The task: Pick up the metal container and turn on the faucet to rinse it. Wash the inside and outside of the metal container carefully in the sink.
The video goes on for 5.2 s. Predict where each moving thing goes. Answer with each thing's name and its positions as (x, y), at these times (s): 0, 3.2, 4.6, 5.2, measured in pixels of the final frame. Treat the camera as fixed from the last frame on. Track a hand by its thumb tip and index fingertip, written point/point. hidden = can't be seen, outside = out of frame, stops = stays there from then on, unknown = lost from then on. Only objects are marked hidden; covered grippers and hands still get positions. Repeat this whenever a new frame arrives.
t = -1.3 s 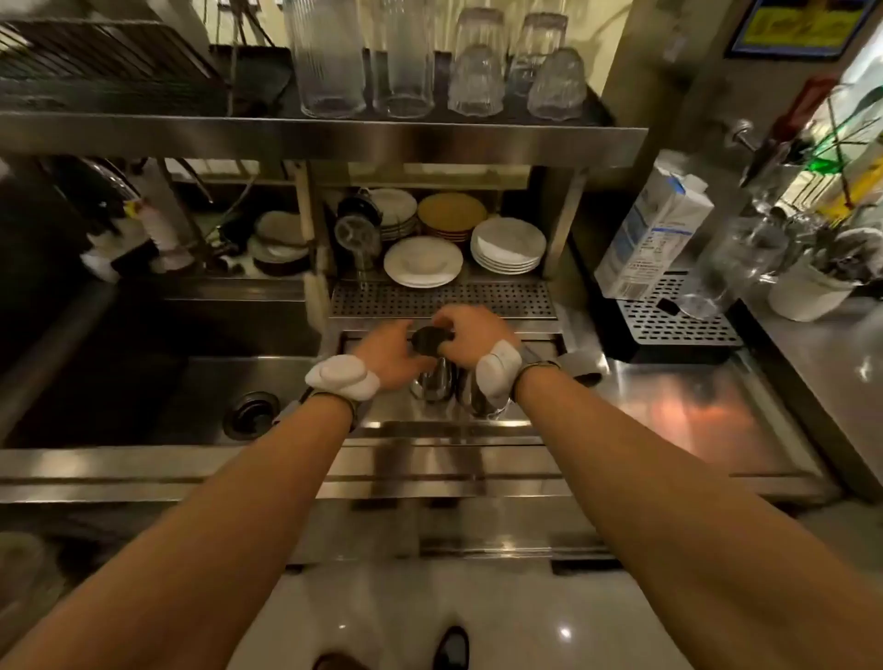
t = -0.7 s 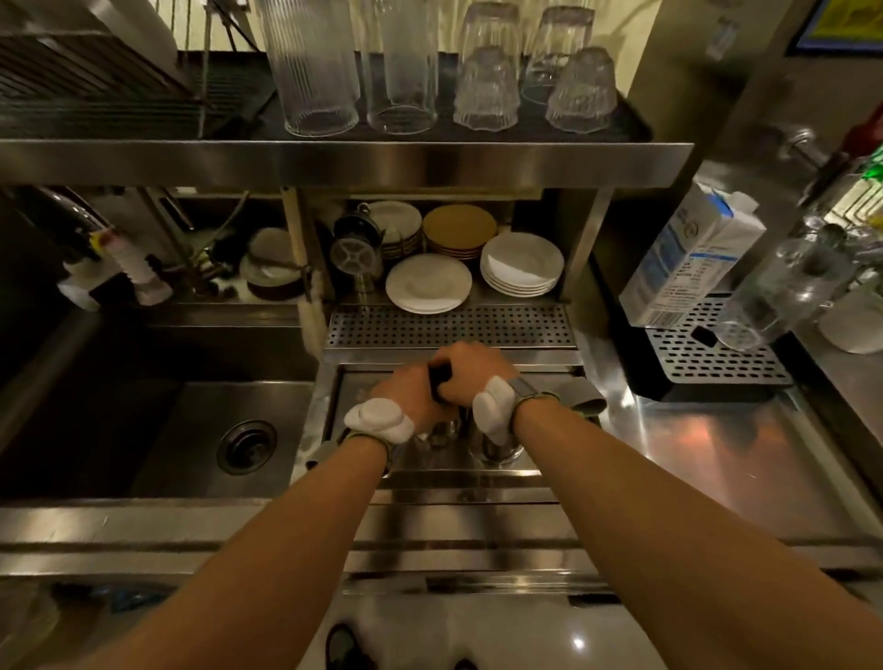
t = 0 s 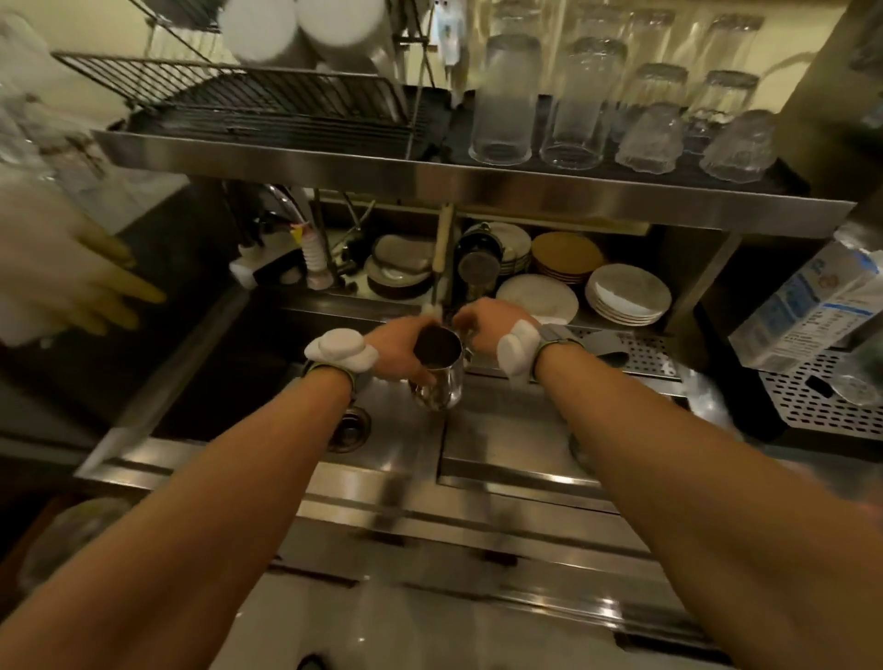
small stainless steel pitcher: (439, 366) (340, 320) (330, 332) (322, 335)
left hand: (436, 385)/(441, 331) (287, 241)/(292, 222) (296, 328)/(300, 328) (289, 331)/(298, 329)
right hand: (465, 342)/(452, 332) (352, 311)/(356, 329) (346, 320)/(343, 335) (341, 322)/(339, 336)

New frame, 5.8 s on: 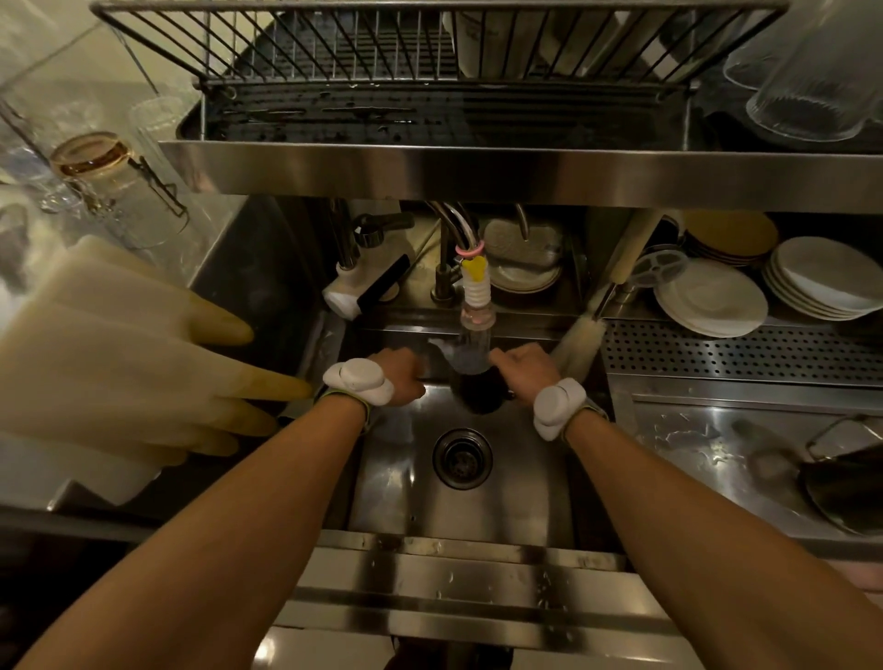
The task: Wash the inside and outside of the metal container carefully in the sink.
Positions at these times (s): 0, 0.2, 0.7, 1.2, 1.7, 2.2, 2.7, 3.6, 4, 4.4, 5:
small stainless steel pitcher: (476, 377) (502, 381) (526, 376) (517, 375) (455, 361) (455, 356) (472, 380) (476, 370) (466, 385) (469, 373) (475, 373)
left hand: (423, 387)/(421, 373) (432, 391)/(431, 384) (449, 397)/(444, 389) (456, 400)/(448, 394) (468, 350)/(466, 375) (451, 370)/(463, 388) (453, 375)/(449, 406) (463, 358)/(456, 390) (453, 367)/(448, 398) (462, 363)/(455, 392) (465, 360)/(454, 390)
right hand: (488, 354)/(504, 376) (494, 374)/(514, 396) (524, 380)/(539, 365) (514, 376)/(536, 376) (472, 382)/(466, 390) (511, 394)/(509, 403) (527, 407)/(520, 412) (529, 409)/(524, 421) (526, 410)/(527, 421) (532, 414)/(528, 419) (530, 404)/(527, 410)

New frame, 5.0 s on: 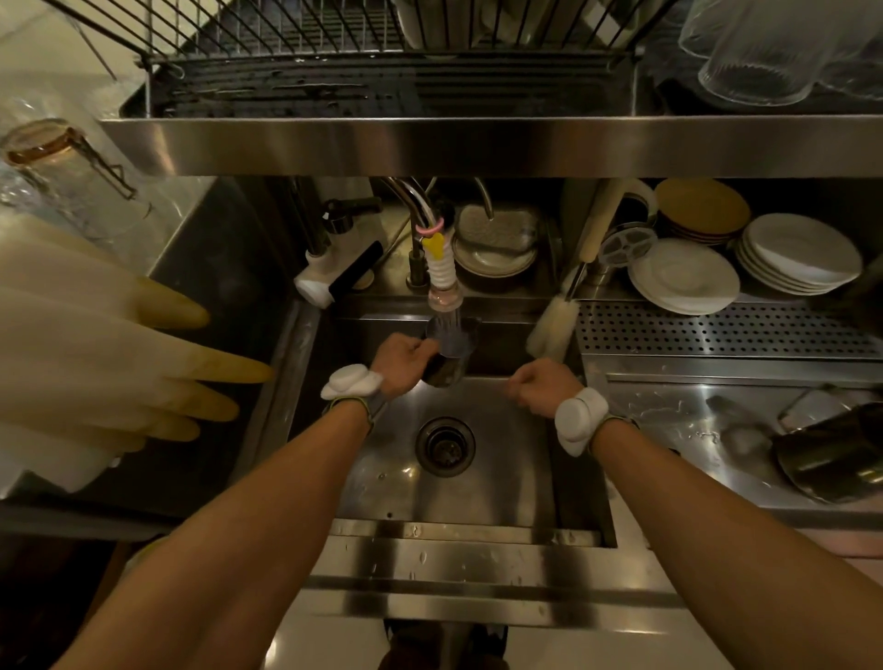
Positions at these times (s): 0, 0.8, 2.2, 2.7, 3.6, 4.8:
small stainless steel pitcher: (447, 355) (415, 342) (441, 355) (431, 344) (395, 342) (450, 351)
left hand: (437, 343)/(426, 373) (423, 331)/(391, 330) (430, 340)/(425, 363) (431, 334)/(405, 363) (409, 338)/(385, 330) (419, 365)/(421, 367)
right hand: (504, 385)/(502, 392) (493, 359)/(493, 360) (509, 392)/(508, 398) (497, 382)/(493, 385) (493, 362)/(493, 361) (461, 362)/(456, 380)

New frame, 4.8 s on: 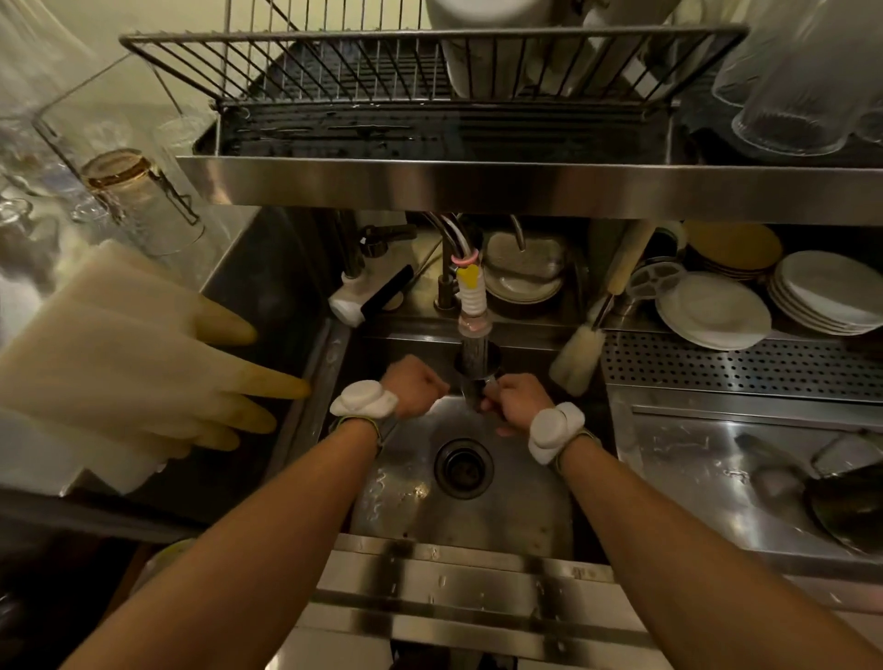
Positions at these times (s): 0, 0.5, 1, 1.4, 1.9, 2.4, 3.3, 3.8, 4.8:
small stainless steel pitcher: (476, 376) (475, 384) (469, 381) (498, 384) (518, 382) (530, 358) (472, 377) (485, 379) (535, 336)
left hand: (445, 388)/(447, 390) (434, 389)/(427, 395) (423, 388)/(417, 395) (432, 390)/(421, 394) (448, 372)/(430, 377) (440, 373)/(421, 375) (429, 387)/(413, 394) (435, 384)/(419, 395) (440, 373)/(419, 370)
right hand: (486, 387)/(481, 405) (497, 388)/(494, 404) (497, 382)/(492, 395) (510, 379)/(514, 397) (528, 362)/(541, 365) (529, 349)/(538, 349) (496, 386)/(492, 401) (508, 376)/(500, 389) (535, 332)/(540, 326)

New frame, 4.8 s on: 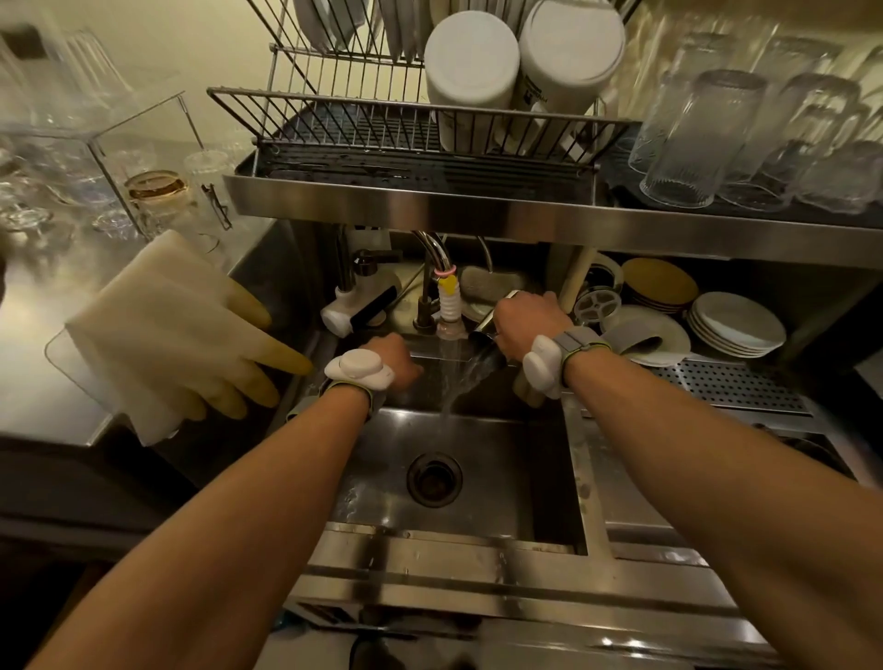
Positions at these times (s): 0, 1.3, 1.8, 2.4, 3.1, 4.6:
small stainless steel pitcher: (499, 336) (452, 375) (450, 373) (426, 371) (388, 320) (449, 367)
left hand: (420, 368)/(402, 368) (437, 387)/(442, 396) (427, 381)/(436, 391) (424, 366)/(407, 377) (407, 332)/(405, 333) (430, 345)/(424, 351)
right hand: (499, 332)/(503, 328) (482, 399)/(484, 407) (493, 400)/(490, 409) (488, 388)/(488, 392) (490, 366)/(491, 373) (438, 378)/(467, 357)

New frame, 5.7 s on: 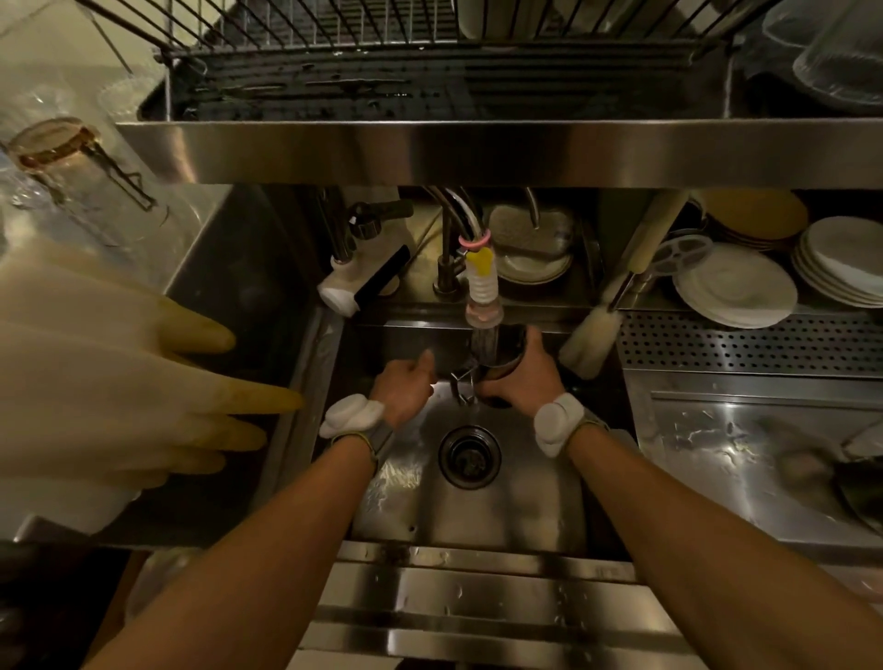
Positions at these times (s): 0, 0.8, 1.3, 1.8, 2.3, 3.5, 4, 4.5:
small stainless steel pitcher: (494, 359) (518, 369) (483, 372) (455, 379) (475, 367) (471, 367) (472, 376) (483, 373)
left hand: (428, 347)/(438, 384) (448, 361)/(440, 393) (478, 342)/(479, 361) (433, 345)/(447, 378) (461, 388)/(459, 332) (458, 334)/(467, 371) (465, 339)/(460, 332) (474, 367)/(465, 330)
right hand: (473, 391)/(508, 334) (508, 399)/(516, 360) (474, 401)/(488, 335) (469, 333)/(492, 350) (501, 332)/(492, 362) (477, 390)/(490, 333) (484, 347)/(489, 346) (507, 326)/(491, 366)

